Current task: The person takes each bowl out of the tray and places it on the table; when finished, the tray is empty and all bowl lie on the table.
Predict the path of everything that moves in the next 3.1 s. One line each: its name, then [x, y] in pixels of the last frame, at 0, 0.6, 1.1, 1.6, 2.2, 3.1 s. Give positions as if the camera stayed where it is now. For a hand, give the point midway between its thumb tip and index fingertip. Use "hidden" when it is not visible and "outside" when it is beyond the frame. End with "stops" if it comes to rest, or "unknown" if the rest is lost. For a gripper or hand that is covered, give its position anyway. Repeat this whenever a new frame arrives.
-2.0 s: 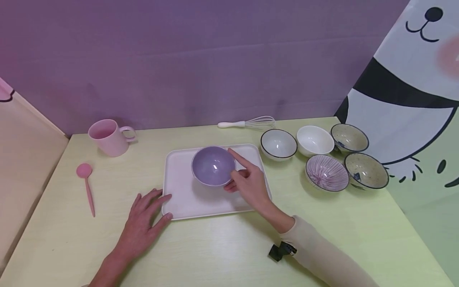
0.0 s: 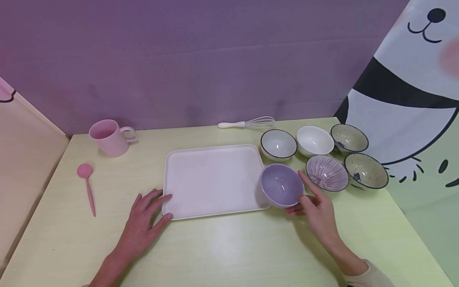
purple bowl: [282, 186] [289, 186] [290, 184] [290, 182] [288, 178] [287, 178]

